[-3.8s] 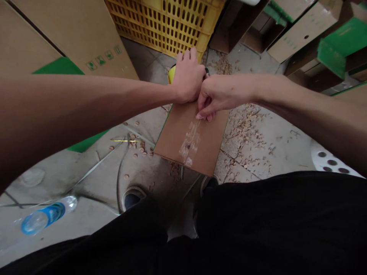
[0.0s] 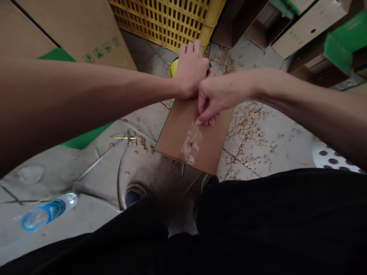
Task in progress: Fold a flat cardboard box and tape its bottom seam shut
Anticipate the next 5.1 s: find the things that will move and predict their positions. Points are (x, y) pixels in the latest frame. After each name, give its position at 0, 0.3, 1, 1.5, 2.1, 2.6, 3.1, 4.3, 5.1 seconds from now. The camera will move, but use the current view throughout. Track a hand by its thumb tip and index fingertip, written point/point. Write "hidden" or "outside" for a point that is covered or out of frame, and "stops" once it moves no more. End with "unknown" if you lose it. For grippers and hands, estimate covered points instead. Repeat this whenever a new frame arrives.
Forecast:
right hand: (193, 126)/(207, 121) (192, 130)/(203, 128) (194, 128)/(203, 127) (194, 129)/(205, 126) (198, 119)/(204, 118) (197, 122)/(205, 119) (193, 125)/(208, 119) (200, 119)/(205, 118) (199, 124)/(203, 121)

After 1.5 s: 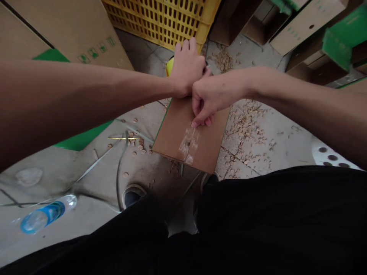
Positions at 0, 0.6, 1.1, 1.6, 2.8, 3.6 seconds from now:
right hand: (191, 128)/(202, 125) (195, 118)/(201, 117) (193, 121)/(202, 118) (190, 124)/(205, 118) (197, 118)/(202, 117) (195, 123)/(200, 120)

